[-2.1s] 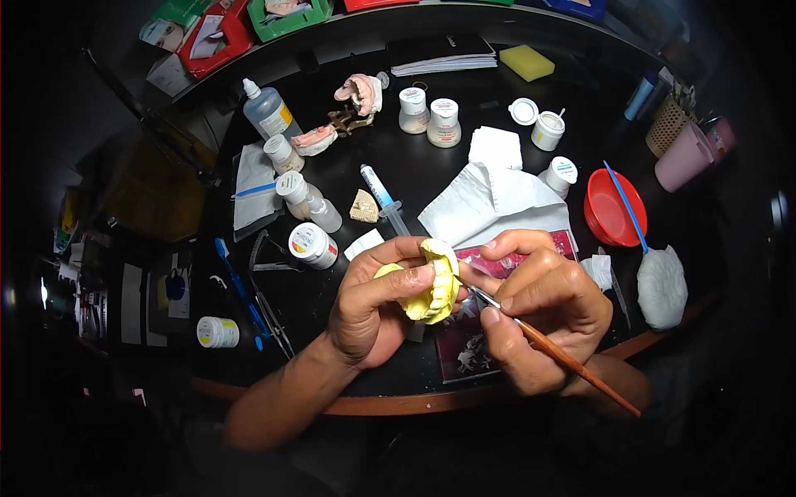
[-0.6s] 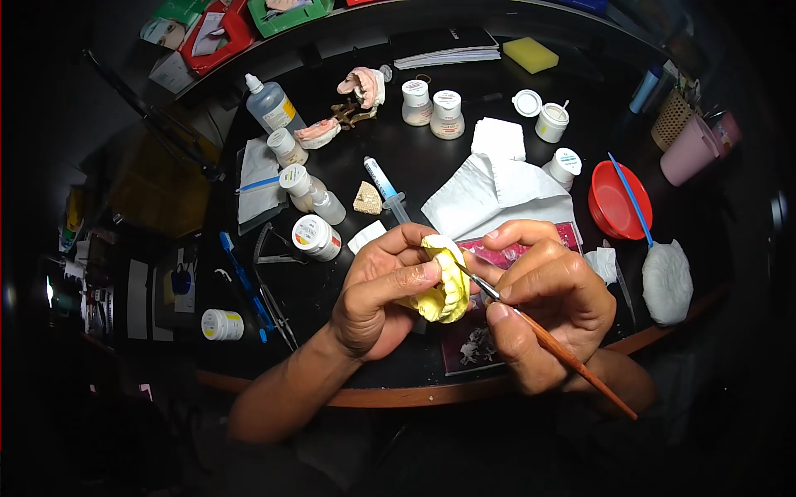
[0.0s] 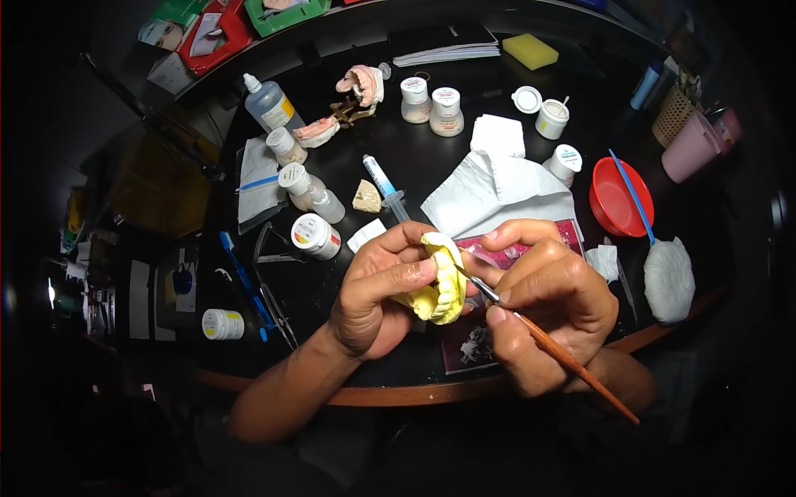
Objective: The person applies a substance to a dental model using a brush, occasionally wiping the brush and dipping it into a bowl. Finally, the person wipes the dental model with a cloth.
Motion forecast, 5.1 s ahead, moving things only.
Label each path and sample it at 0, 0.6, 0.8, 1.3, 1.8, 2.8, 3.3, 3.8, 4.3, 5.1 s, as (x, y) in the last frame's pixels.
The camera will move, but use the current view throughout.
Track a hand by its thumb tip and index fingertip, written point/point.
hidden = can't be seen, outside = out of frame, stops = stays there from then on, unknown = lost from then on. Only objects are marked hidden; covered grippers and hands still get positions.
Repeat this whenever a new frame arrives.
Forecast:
yellow dental model: (438, 283) (419, 304) (418, 312) (412, 315) (412, 314) (414, 314) (414, 315) (413, 316) (412, 316) (394, 288)
wooden-handled fine brush: (549, 344) (538, 342) (540, 351) (521, 371) (516, 373) (514, 374) (516, 376) (515, 375) (515, 379) (553, 355)
left hand: (420, 263)/(444, 234) (418, 274)/(444, 266) (420, 284)/(440, 278) (417, 291)/(437, 285) (413, 290)/(437, 278) (414, 292)/(439, 279) (415, 294)/(438, 279) (414, 295)/(437, 280) (415, 296)/(439, 281) (388, 259)/(415, 246)
right hand: (498, 310)/(506, 301) (487, 320)/(493, 308) (496, 327)/(497, 327) (471, 343)/(477, 341) (465, 344)/(472, 339) (464, 344)/(473, 340) (466, 347)/(477, 345) (465, 346)/(476, 344) (464, 347)/(478, 347) (516, 337)/(526, 334)

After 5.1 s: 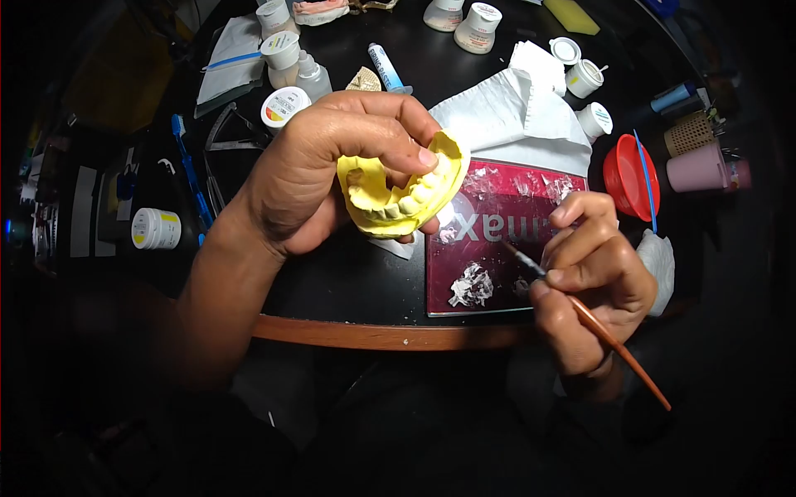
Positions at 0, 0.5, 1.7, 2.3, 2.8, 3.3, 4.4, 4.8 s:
yellow dental model: (403, 191) (410, 200) (416, 214) (425, 247) stops
wooden-handled fine brush: (587, 318) (527, 309) (661, 285) (571, 332) (560, 329) (554, 332) (547, 337) (548, 339)
left hand: (408, 147)/(440, 143) (421, 156)/(449, 146) (426, 172)/(453, 167) (443, 219)/(471, 210) (437, 224)/(465, 211) (439, 223)/(465, 210) (439, 224)/(462, 213) (444, 222)/(463, 221)
right hand: (542, 287)/(562, 287) (482, 271)/(494, 273) (638, 280)/(649, 249) (512, 295)/(534, 295) (499, 293)/(515, 289) (492, 300)/(512, 293) (482, 319)/(500, 302) (485, 320)/(506, 307)

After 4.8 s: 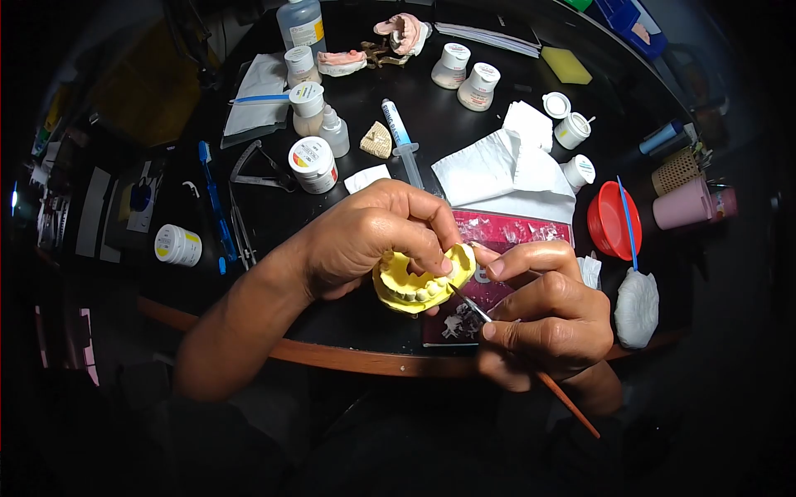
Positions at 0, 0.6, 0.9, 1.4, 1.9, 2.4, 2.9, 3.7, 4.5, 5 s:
yellow dental model: (422, 282) (422, 282) (421, 282) (439, 255) (448, 234) (444, 234) (456, 232) (445, 192) (477, 222) (487, 223)
wooden-handled fine brush: (524, 358) (524, 356) (524, 356) (562, 333) (601, 304) (662, 255) (672, 342) (532, 272) (537, 289) (566, 271)
left hand: (441, 264)/(456, 263) (436, 266)/(456, 257) (435, 266)/(456, 257) (448, 232)/(463, 214) (441, 206)/(454, 189) (448, 214)/(461, 195) (456, 209)/(471, 185) (424, 174)/(434, 142) (461, 218)/(478, 180) (472, 231)/(480, 185)
right hand: (472, 344)/(487, 331) (469, 340)/(485, 328) (471, 340)/(487, 329) (518, 302)/(535, 292) (575, 246)/(597, 244) (643, 239)/(642, 237) (663, 317)/(662, 316) (462, 239)/(495, 209) (487, 257)/(510, 224) (534, 244)/(535, 202)

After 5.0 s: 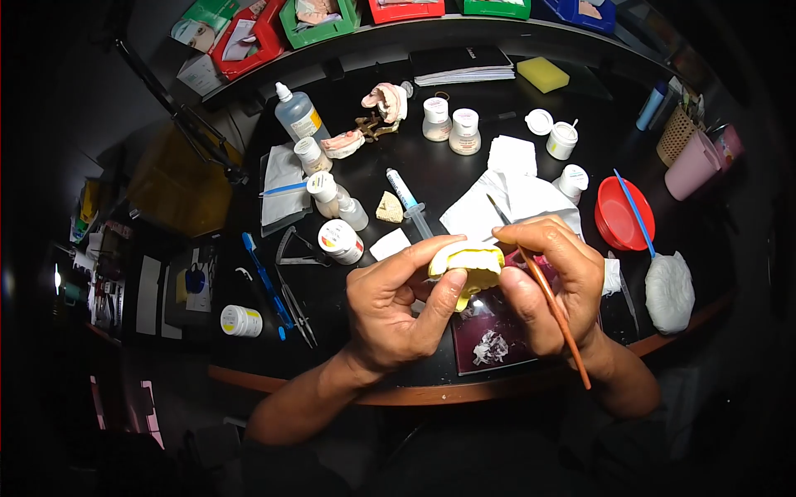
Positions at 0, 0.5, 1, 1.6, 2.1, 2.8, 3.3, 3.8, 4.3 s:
wooden-handled fine brush: (545, 288) (532, 290) (527, 288) (560, 296) (543, 354) (543, 374) (544, 358) stops
left hand: (459, 275)/(458, 236) (463, 299)/(444, 260) (471, 290)/(464, 231) (464, 285)/(449, 226) (468, 284)/(451, 230) (471, 283)/(449, 227) (482, 289)/(454, 229) stops
right hand: (509, 273)/(505, 238) (491, 286)/(509, 241) (494, 268)/(499, 245) (523, 289)/(529, 254) (502, 328)/(510, 319) (493, 340)/(512, 341) (493, 324)/(513, 325) (491, 323)/(511, 324) (499, 323)/(514, 323)

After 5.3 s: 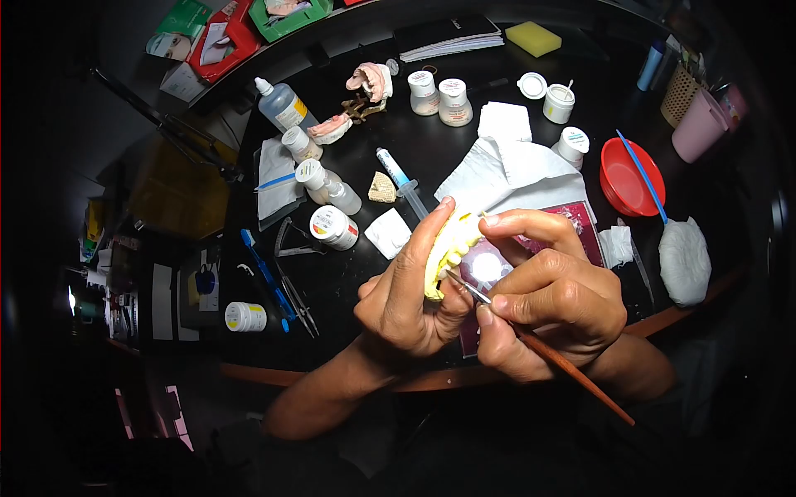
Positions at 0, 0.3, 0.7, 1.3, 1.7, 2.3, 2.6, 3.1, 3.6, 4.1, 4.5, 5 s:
wooden-handled fine brush: (540, 345) (539, 345) (535, 348) (534, 350) (534, 348) (527, 353) (527, 353) (526, 352) (522, 346) stops
left hand: (482, 279)/(436, 204) (482, 280)/(436, 206) (466, 268)/(436, 203) (467, 269)/(435, 204) (466, 269)/(436, 204) (472, 272)/(436, 203) (471, 271)/(436, 203) (470, 269)/(438, 202) (463, 266)/(437, 203) (467, 269)/(438, 205) stops
right hand: (477, 313)/(499, 308) (477, 314)/(496, 307) (473, 317)/(492, 310) (470, 322)/(491, 312) (480, 320)/(493, 312) (476, 316)/(491, 310) (474, 318)/(491, 309) (475, 317)/(490, 311) (472, 315)/(482, 310) stops

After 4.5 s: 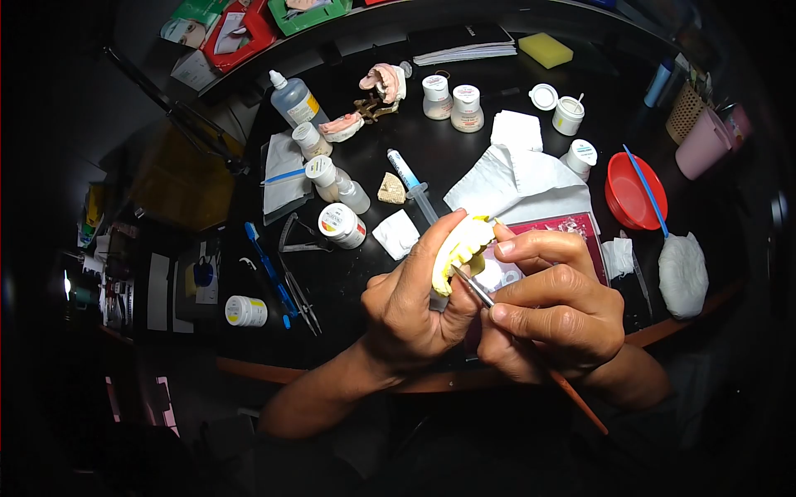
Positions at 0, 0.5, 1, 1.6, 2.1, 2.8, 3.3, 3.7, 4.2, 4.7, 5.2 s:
left hand: (480, 274)/(453, 208) (483, 273)/(452, 207) (475, 267)/(452, 207) (478, 269)/(451, 207) (486, 274)/(453, 210) (480, 270)/(456, 210) (480, 268)/(458, 208) (476, 265)/(456, 208) (484, 271)/(454, 207) (484, 264)/(456, 206) (473, 259)/(455, 207)

